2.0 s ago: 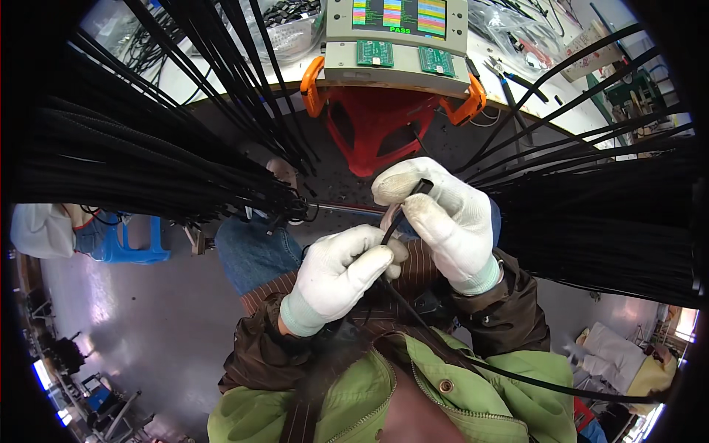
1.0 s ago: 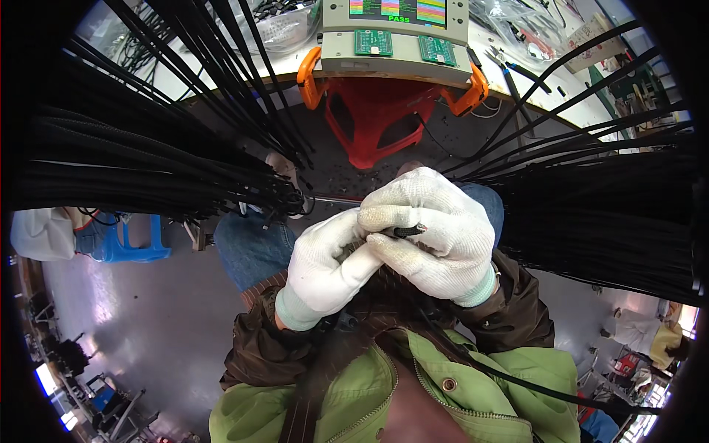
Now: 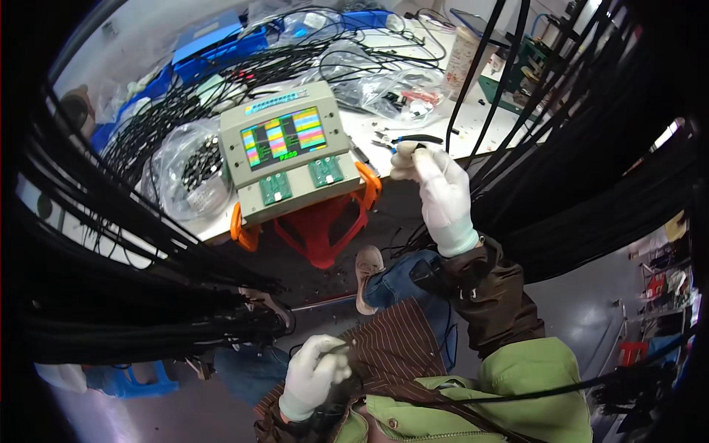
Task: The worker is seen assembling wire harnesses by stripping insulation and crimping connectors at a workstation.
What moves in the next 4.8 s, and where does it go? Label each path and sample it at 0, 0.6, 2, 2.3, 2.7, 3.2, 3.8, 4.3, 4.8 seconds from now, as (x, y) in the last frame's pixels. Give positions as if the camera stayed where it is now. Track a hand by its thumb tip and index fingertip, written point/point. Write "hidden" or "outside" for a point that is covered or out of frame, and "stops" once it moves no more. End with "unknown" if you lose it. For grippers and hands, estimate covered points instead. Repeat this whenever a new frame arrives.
black braided cable: (476, 401) (476, 417) (477, 409) (477, 409) (478, 409) (477, 410) (336, 340) (338, 333) (477, 404)
short black cable end piece: (420, 147) (459, 134) (418, 141) (415, 149) (427, 170) (398, 123) hidden hidden hidden
left hand: (333, 358)/(340, 342) (342, 354)/(346, 352) (339, 349)/(345, 347) (338, 349)/(345, 347) (340, 348)/(346, 346) (340, 347)/(346, 345) (325, 340)/(333, 340) (329, 334)/(336, 335) (328, 346)/(335, 346)
right hand: (420, 153)/(398, 151) (462, 142)/(457, 138) (430, 131)/(405, 140) (424, 146)/(403, 140) (422, 168)/(417, 152) (399, 129)/(395, 121) (484, 113)/(484, 112) (465, 89)/(462, 86) (387, 114)/(387, 111)

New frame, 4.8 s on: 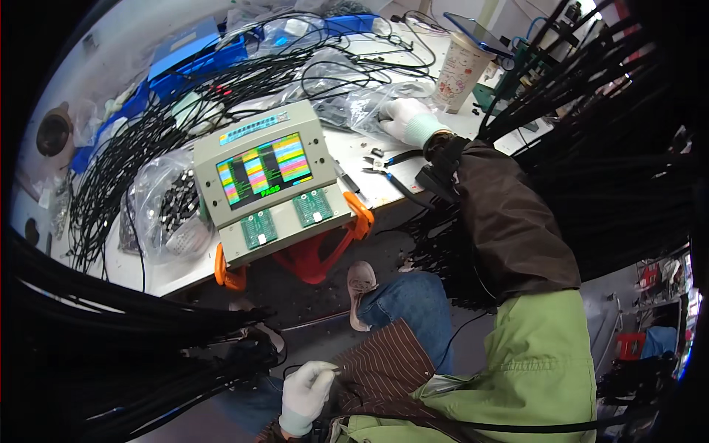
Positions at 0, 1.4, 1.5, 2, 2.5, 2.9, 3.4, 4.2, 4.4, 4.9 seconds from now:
black braided cable: (476, 425) (415, 424) (416, 423) (415, 420) (416, 424) (416, 426) (411, 420) (414, 426) (415, 428) (410, 433)
small black connector sleeve: hidden (345, 384) (344, 386) (334, 388) (337, 391) (331, 387) (339, 386) (333, 391) stops
left hand: (326, 373)/(334, 373) (336, 396)/(332, 392) (334, 396)/(331, 392) (326, 392)/(323, 387) (325, 398)/(324, 392) (326, 389)/(318, 383) (329, 398)/(324, 393) (328, 397)/(320, 389) (332, 397)/(322, 391) (326, 404)/(321, 398)
right hand: (382, 125)/(382, 121) (350, 380)/(334, 374) (352, 383)/(338, 378) (347, 384)/(331, 385) (349, 400)/(330, 390) (338, 379)/(322, 377) (351, 383)/(331, 381) (343, 388)/(331, 388) (344, 390)/(332, 388) (336, 387)/(322, 385)

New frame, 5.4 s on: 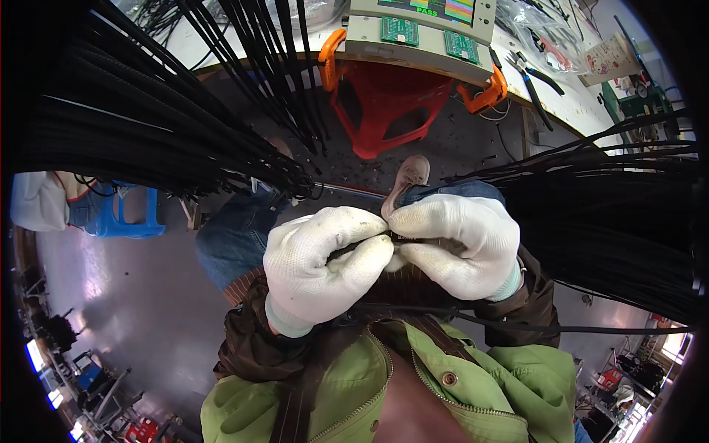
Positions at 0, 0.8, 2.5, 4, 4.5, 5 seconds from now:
black braided cable: (471, 318) (473, 330) (480, 332) (472, 334) (378, 295) (450, 245)
small black connector sleeve: (398, 238) (396, 219) (414, 231) (410, 229) hidden hidden
left hand: (379, 238)/(376, 227) (381, 223)/(379, 218) (340, 237)/(393, 180) (394, 240)/(391, 225) (394, 253)/(402, 236) (453, 240)/(456, 234)
right hand: (406, 250)/(398, 230) (411, 219)/(403, 226) (403, 237)/(394, 223) (422, 228)/(417, 215) (424, 204)/(423, 205) (483, 252)/(483, 255)

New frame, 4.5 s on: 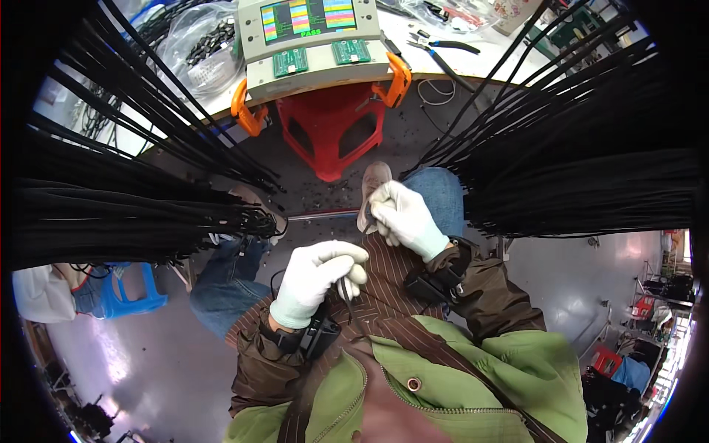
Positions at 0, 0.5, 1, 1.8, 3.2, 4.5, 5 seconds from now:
black braided cable: (348, 305) (402, 238) (562, 398) hidden (325, 307) (630, 86) (630, 86)
left hand: (351, 262)/(359, 244) (347, 235)/(361, 228) unknown
right hand: (373, 207)/(374, 209) (459, 234)/(461, 236) (457, 373)/(449, 360) unknown

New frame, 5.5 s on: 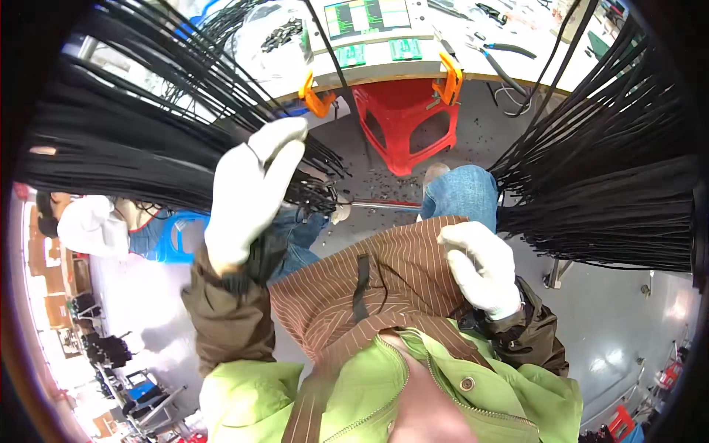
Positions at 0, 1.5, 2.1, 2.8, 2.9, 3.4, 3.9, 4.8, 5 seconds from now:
black cable with USB plug: (336, 66) (387, 131) (422, 189) (374, 210) (375, 214) (382, 202) (375, 183) (315, 158) (464, 275)
left hand: (290, 142)/(298, 127) (352, 179)/(366, 167) (351, 196)/(355, 187) (357, 213)/(359, 195) (360, 215)/(361, 199) (356, 199)/(361, 197) (371, 220)/(367, 203) (317, 164)/(333, 157) (348, 163)/(363, 155)
right hand: (455, 250)/(449, 230) (430, 77)/(399, 104) (406, 212)/(404, 226) (378, 212)/(389, 210) (378, 207)/(386, 206) (400, 178)/(400, 179) (394, 184)/(384, 170) (514, 183)/(490, 149) (495, 82)/(493, 64)

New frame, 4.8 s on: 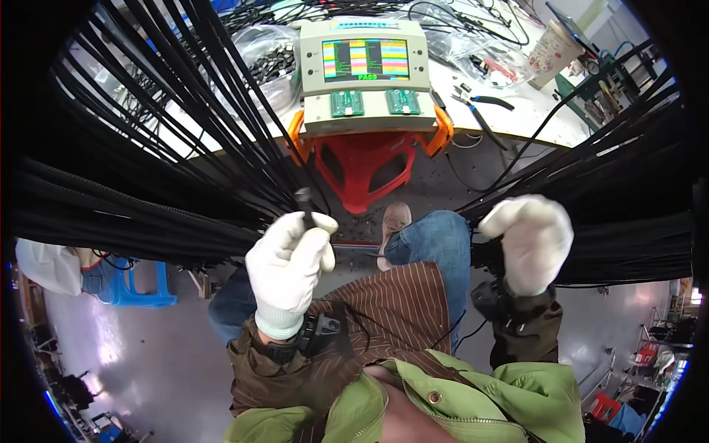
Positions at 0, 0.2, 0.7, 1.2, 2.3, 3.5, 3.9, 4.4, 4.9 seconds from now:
black cable with USB plug: (308, 219) (464, 324) (450, 296) (460, 293) (378, 118) (190, 348) (193, 380) (187, 401) (193, 413)
blue and black cutting pliers: (471, 101) (471, 101) (466, 105) (413, 200) (259, 96) (435, 241) (434, 244) (428, 249) (424, 251)
left hand: (312, 227)/(327, 218) (343, 224)/(355, 214) (347, 203)/(357, 202) (374, 192)/(381, 190) (229, 89)/(226, 92) (375, 240)/(397, 223) (375, 247)/(387, 228) (374, 254)/(382, 238) (374, 266)/(382, 246)
right hand: (516, 248)/(496, 218) (487, 141)/(483, 120) (479, 138)/(489, 101) (438, 243)/(422, 190) (260, 127)/(267, 129) (455, 271)/(452, 228) (457, 271)/(457, 232) (448, 276)/(450, 226) (447, 272)/(438, 225)

